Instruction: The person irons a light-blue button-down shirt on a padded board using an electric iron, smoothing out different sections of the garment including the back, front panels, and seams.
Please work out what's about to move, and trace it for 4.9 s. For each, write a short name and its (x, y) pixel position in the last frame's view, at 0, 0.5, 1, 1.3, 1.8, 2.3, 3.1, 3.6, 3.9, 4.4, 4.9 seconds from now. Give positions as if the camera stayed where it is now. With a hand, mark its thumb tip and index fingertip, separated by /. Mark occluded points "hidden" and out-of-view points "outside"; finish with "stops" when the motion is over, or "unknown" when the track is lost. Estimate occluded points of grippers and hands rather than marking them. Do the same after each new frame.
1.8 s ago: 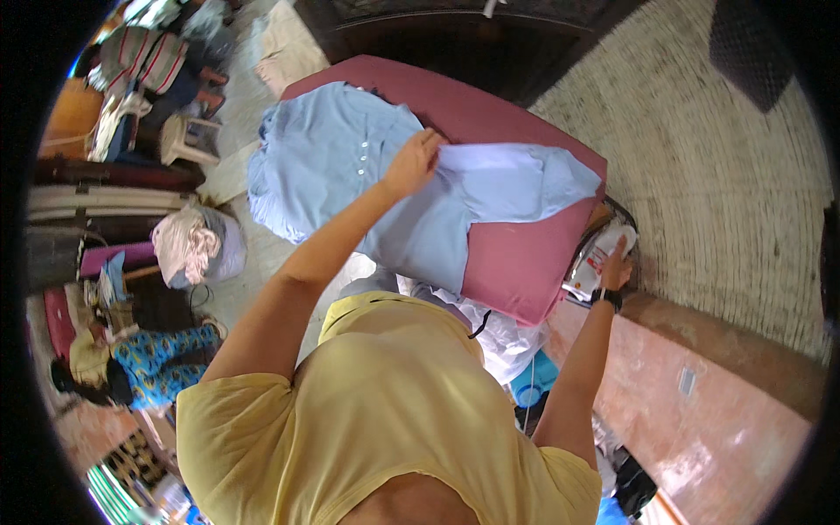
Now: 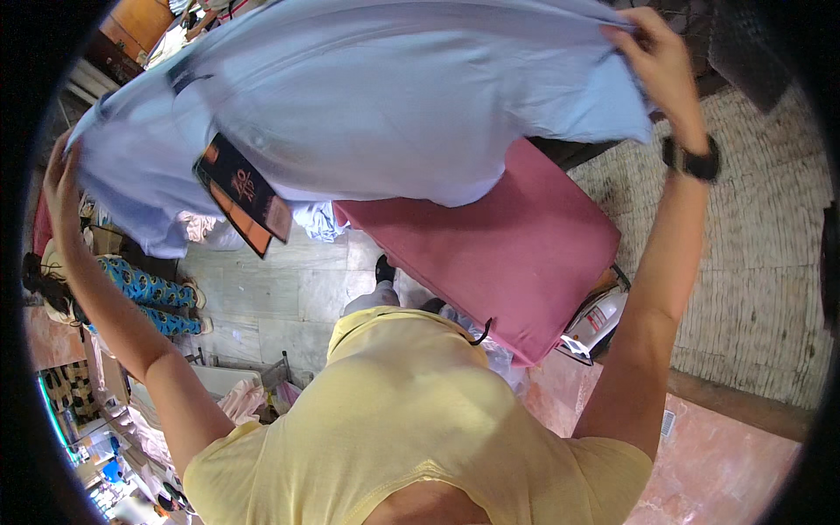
light-blue button-down shirt: (361, 105) (262, 59) (420, 182) (432, 191) (439, 188) (447, 198) (453, 204) stops
right hand: (623, 24)/(619, 9) outside (597, 178)/(591, 168) (587, 214)/(591, 204) (557, 212)/(573, 212) (580, 212)/(588, 217) (583, 210)/(583, 212) (581, 217)/(589, 219) (545, 211)/(556, 219) (544, 223)/(551, 218) (562, 207)/(573, 210)

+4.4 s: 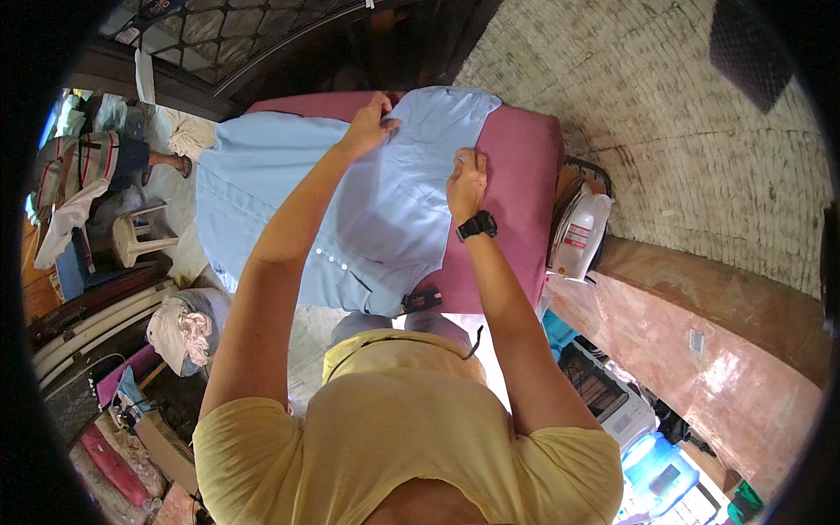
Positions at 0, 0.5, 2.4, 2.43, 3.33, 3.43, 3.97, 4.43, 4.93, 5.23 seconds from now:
white electric iron: (580, 234) (580, 234) (583, 235) (585, 235) (421, 154) (419, 141) (402, 140) (428, 176) (387, 146) (395, 153)
light-blue button-down shirt: (352, 203) (354, 207) (337, 193) (337, 193) (344, 209) (342, 207) (343, 208) (343, 205) (328, 211) (332, 208)
left hand: (395, 121)/(389, 108) (410, 100)/(401, 86) unknown
right hand: (460, 164)/(463, 155) (469, 130)/(485, 127) (594, 203)/(602, 220) (594, 202)/(602, 220) (410, 135)/(447, 126) (403, 128)/(441, 118) (389, 131)/(422, 115) (422, 168)/(446, 144) (374, 130)/(409, 111) (376, 132)/(410, 110)

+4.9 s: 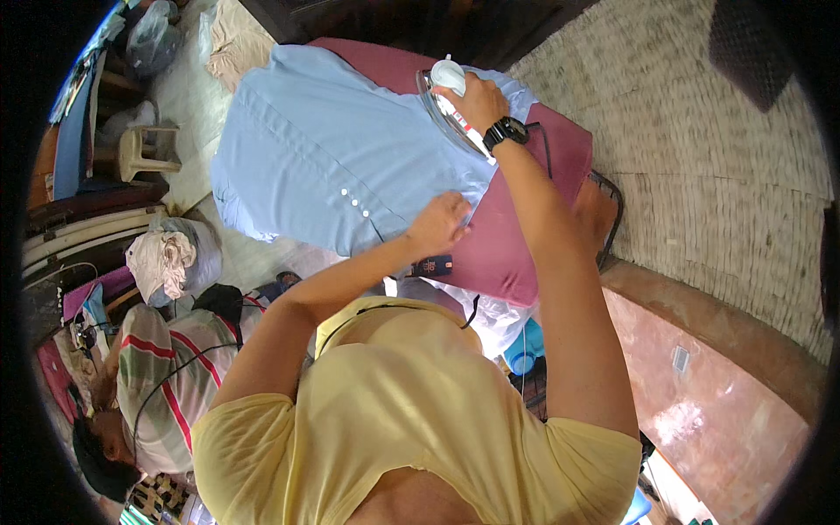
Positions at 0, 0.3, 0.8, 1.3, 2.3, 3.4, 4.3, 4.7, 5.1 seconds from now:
white electric iron: (453, 105) (456, 110) (487, 168) (487, 185) (455, 125) (492, 187) (461, 111) (486, 106) (480, 114)
light-blue button-down shirt: (361, 157) (362, 158) (363, 156) (378, 161) (365, 160) (373, 163) stops
left hand: (465, 224)/(465, 205) (466, 238)/(477, 206) (458, 232)/(468, 205) (424, 100)/(417, 86) (390, 88)/(396, 83) (422, 97)/(415, 89) (413, 78)/(408, 77) (415, 78)/(408, 80) (417, 82)/(406, 84)
right hand: (433, 92)/(467, 87) (434, 94)/(467, 87) (473, 159)/(496, 151) (478, 187)/(500, 172) (437, 108)/(469, 106) (481, 183)/(507, 174) (453, 91)/(478, 96) (475, 79)/(501, 93) (473, 95)/(497, 104)

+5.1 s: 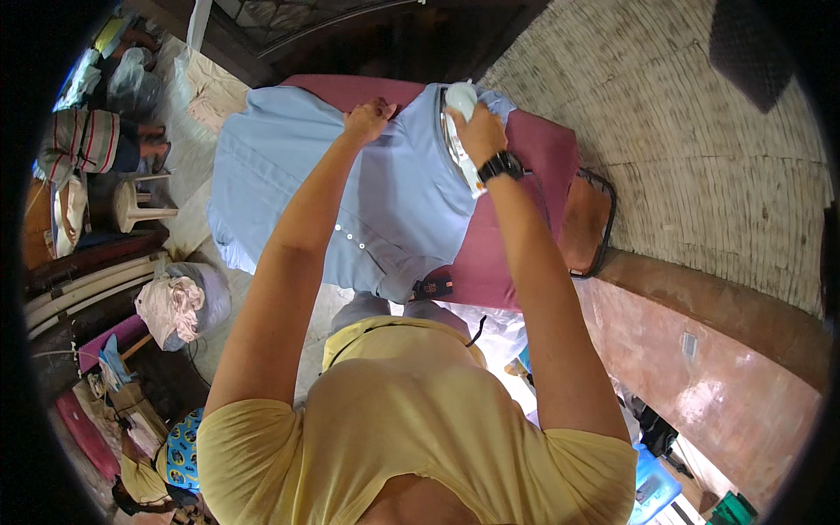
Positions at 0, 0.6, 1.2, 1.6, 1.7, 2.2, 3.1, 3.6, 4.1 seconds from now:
white electric iron: (461, 131) (498, 175) (463, 156) (468, 194) (484, 208) (428, 112) (461, 117) (436, 110) (560, 240)
left hand: (395, 106)/(385, 108) (396, 106)/(384, 107) (397, 122)/(387, 119) (393, 123)/(386, 118) (392, 121)/(386, 117) (373, 99)/(377, 94) (392, 102)/(380, 113) (387, 97)/(379, 116) (380, 133)/(372, 121)
right hand: (451, 114)/(476, 118) (492, 150)/(516, 162) (450, 155)/(472, 142) (457, 193)/(477, 174) (471, 209)/(491, 186) (409, 98)/(437, 97) (438, 97)/(465, 98) (416, 97)/(443, 96) (558, 213)/(571, 219)

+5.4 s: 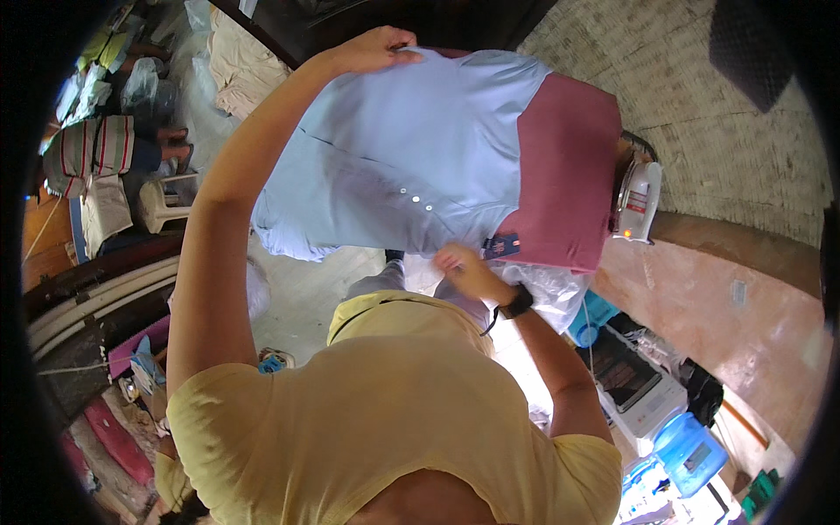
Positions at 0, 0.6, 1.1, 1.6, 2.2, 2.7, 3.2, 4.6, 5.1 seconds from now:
light-blue button-down shirt: (394, 157) (385, 162) (407, 174) (566, 308) (598, 469) (550, 500) outside outside (464, 524)
left hand: (420, 58)/(404, 59) (420, 69)/(421, 71) (415, 49)/(422, 41) (542, 35)/(544, 32) (700, 383)/(707, 377) (647, 471)/(650, 472) outside outside outside
right hand: (451, 269)/(449, 262) (364, 235)/(353, 231) (410, 279)/(393, 271) (604, 457)/(611, 442) outside outside outside outside outside

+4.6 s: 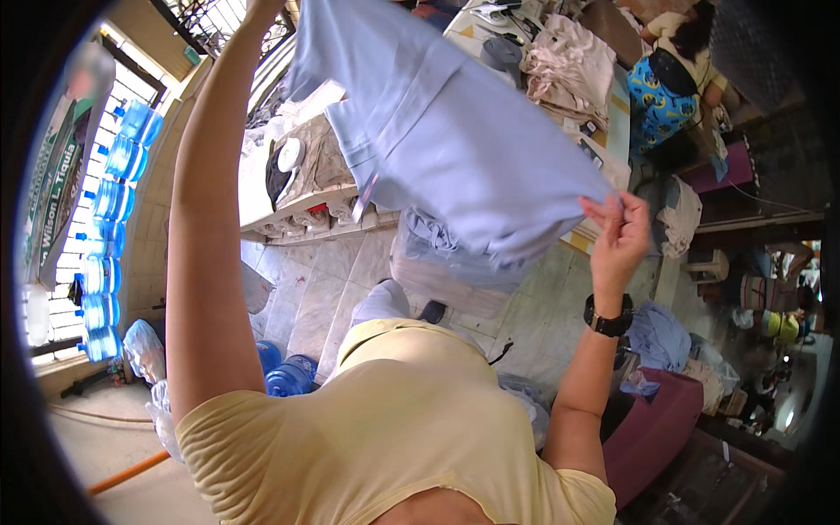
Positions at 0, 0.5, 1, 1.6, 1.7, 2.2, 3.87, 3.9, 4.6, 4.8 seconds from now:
light-blue button-down shirt: (446, 138) (426, 125) (414, 146) (414, 146) (414, 146) (414, 146) hidden hidden hidden hidden
light-blue button-down shirt: hidden hidden hidden hidden hidden hidden (724, 358) (731, 361) (696, 446) (665, 462)
left hand: outside (312, 29)/(321, 23) (378, 174)/(384, 149) (460, 243)/(477, 232) (485, 263)/(502, 255) (591, 344)/(600, 342) (742, 342)/(736, 347) (748, 345)/(743, 351) (732, 470)/(730, 469) (692, 482)/(693, 483)
right hand: (609, 202)/(607, 197) (436, 238)/(437, 232) (413, 263)/(424, 259) (469, 364)/(470, 368) (476, 375)/(475, 380) (543, 419)/(543, 422) (641, 429)/(638, 442) (654, 420)/(652, 432) (688, 472)/(685, 471) (651, 503)/(645, 507)

